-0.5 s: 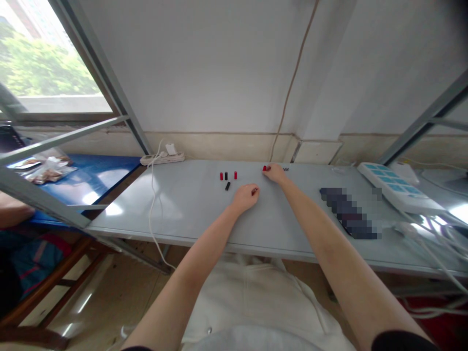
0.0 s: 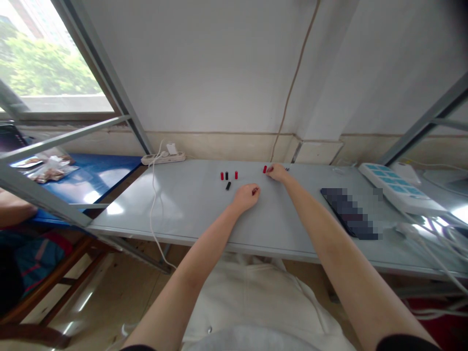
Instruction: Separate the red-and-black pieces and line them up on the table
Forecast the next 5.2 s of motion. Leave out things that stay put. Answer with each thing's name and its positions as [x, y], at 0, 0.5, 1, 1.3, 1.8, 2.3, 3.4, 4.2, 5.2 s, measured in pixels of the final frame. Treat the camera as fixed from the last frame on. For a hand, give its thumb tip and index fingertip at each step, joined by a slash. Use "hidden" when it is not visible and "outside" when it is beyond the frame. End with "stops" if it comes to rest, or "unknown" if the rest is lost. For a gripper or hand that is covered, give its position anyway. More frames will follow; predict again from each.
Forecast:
small red cylindrical piece: [236, 175] [236, 175] [236, 175] [236, 175] [244, 176] [252, 177] [262, 182] [254, 178] [256, 186]
left hand: [259, 191]/[261, 193] [258, 190]/[260, 193] [255, 188]/[257, 189] [248, 185]/[247, 176] [243, 182]/[237, 166] [248, 177]/[250, 175] [260, 182]/[259, 180] [250, 174]/[251, 182] [258, 180]/[255, 185]
right hand: [267, 174]/[266, 175] [267, 174]/[267, 174] [269, 177]/[269, 176] [274, 179]/[275, 177] [260, 185]/[257, 185] [265, 181]/[264, 187] [270, 175]/[270, 189] [276, 173]/[271, 188] [255, 188]/[255, 188]

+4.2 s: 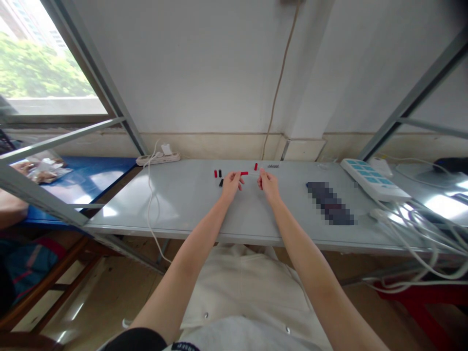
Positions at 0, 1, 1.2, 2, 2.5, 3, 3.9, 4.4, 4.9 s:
small red cylindrical piece: [244, 174] [246, 181] [246, 181] [260, 172] [255, 168] stops
small black cylindrical piece: [221, 182] [221, 182] [221, 182] [221, 182] [221, 182] [221, 182] [221, 181] [222, 180] [236, 175]
left hand: [240, 170]/[242, 177] [248, 175]/[246, 180] [248, 175]/[245, 180] [245, 183]/[246, 183] [245, 185]/[246, 185] [246, 186]/[247, 186] [230, 178]/[228, 180] [224, 184]/[217, 180] [235, 178]/[234, 177]
right hand: [263, 168]/[260, 182] [245, 183]/[246, 183] [245, 184]/[245, 185] [259, 175]/[260, 176] [256, 171]/[257, 171] [255, 171]/[256, 171] [259, 172]/[260, 173] [257, 174]/[262, 173] [250, 173]/[251, 179]

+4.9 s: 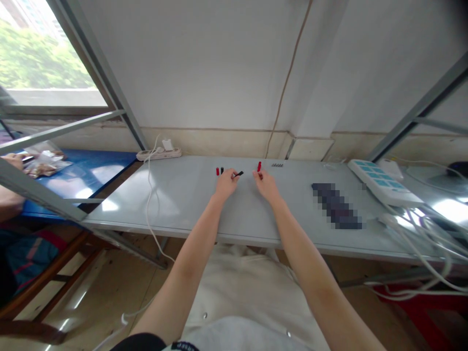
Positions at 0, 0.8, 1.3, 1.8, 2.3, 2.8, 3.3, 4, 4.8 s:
small black cylindrical piece: [239, 174] [253, 176] [252, 177] [248, 177] [245, 176] [239, 170] [246, 181] [246, 182] [266, 172]
left hand: [237, 177]/[237, 176] [251, 177]/[249, 176] [249, 174]/[249, 181] [244, 170]/[244, 185] [241, 169]/[242, 181] [234, 166]/[237, 175] [247, 172]/[245, 178] [243, 170]/[245, 177] [253, 186]/[249, 192]
right hand: [254, 172]/[254, 178] [257, 170]/[260, 183] [256, 171]/[260, 183] [254, 173]/[257, 184] [253, 173]/[254, 181] [259, 169]/[257, 177] [247, 178]/[247, 179] [243, 186]/[243, 186] [264, 175]/[265, 176]

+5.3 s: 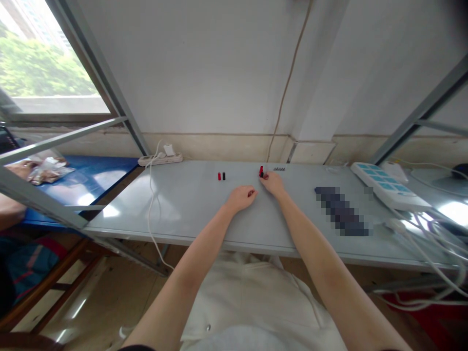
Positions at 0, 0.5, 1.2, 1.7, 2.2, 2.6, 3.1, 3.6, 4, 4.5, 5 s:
small black cylindrical piece: [224, 176] [224, 176] [224, 176] [233, 179] [243, 181] [252, 183] [255, 183] [255, 182] [250, 181] [247, 182] [247, 177]
left hand: [257, 192]/[254, 197] [256, 192]/[254, 196] [253, 191]/[252, 192] [232, 182]/[223, 168] [230, 179]/[232, 175] [248, 181]/[250, 179] [252, 183]/[253, 180] [252, 181]/[251, 186] [245, 179]/[246, 185] [243, 176]/[243, 186] [248, 179]/[248, 176]
right hand: [262, 179]/[262, 180] [263, 179]/[264, 179] [265, 178]/[266, 180] [266, 181]/[269, 180] [259, 181]/[261, 183] [259, 178]/[258, 183] [261, 176]/[260, 187] [259, 177]/[261, 186] [256, 179]/[257, 184] [251, 186]/[250, 183] [252, 186]/[250, 182]

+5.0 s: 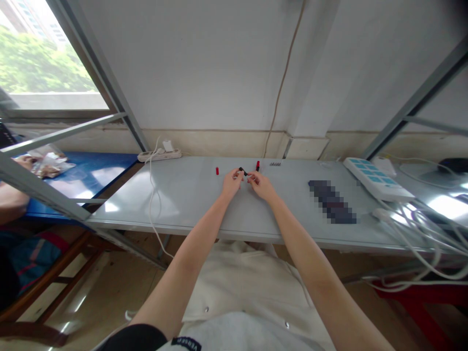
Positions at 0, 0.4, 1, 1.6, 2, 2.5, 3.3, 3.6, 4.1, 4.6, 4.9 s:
small black cylindrical piece: [243, 171] [243, 170] [246, 173] [254, 176] [257, 171] stops
small red cylindrical piece: [217, 171] [217, 171] [217, 171] [217, 171] [217, 171] [217, 171] [217, 171] [217, 171] [237, 170] [244, 172] [241, 170]
left hand: [244, 172]/[244, 170] [245, 173]/[245, 172] [249, 176]/[248, 175] [256, 180]/[256, 179] [258, 174]/[258, 174] [257, 175]/[256, 174] [225, 167]/[218, 160] [225, 168]/[217, 167] [238, 167]/[241, 167] [247, 174]/[249, 172] [244, 169]/[245, 171]
right hand: [248, 179]/[246, 175] [249, 180]/[246, 177] [267, 180]/[266, 179] [263, 176]/[264, 176] [263, 176]/[263, 176] [263, 176]/[263, 176] [259, 177]/[257, 180] [253, 179]/[252, 182] [252, 177]/[251, 179] [253, 171]/[254, 180] [250, 173]/[251, 171]

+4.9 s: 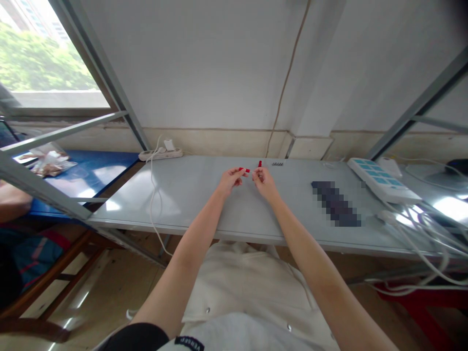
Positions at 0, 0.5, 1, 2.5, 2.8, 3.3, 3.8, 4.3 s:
small red cylindrical piece: [244, 170] [243, 170] [259, 176] [253, 171] [254, 172] [254, 173] [258, 169] [261, 176]
left hand: [246, 170]/[247, 171] [245, 169]/[245, 172] [264, 180]/[261, 180] [255, 174]/[254, 172] [255, 174]/[253, 173] [255, 174]/[253, 173] [255, 176]/[257, 166] [257, 179]/[260, 177]
right hand: [252, 173]/[253, 171] [252, 181]/[251, 180] [267, 181]/[267, 181] [263, 180]/[263, 179] [260, 183]/[260, 181] [260, 182]/[260, 181] [258, 182]/[258, 181] [259, 179]/[258, 178]

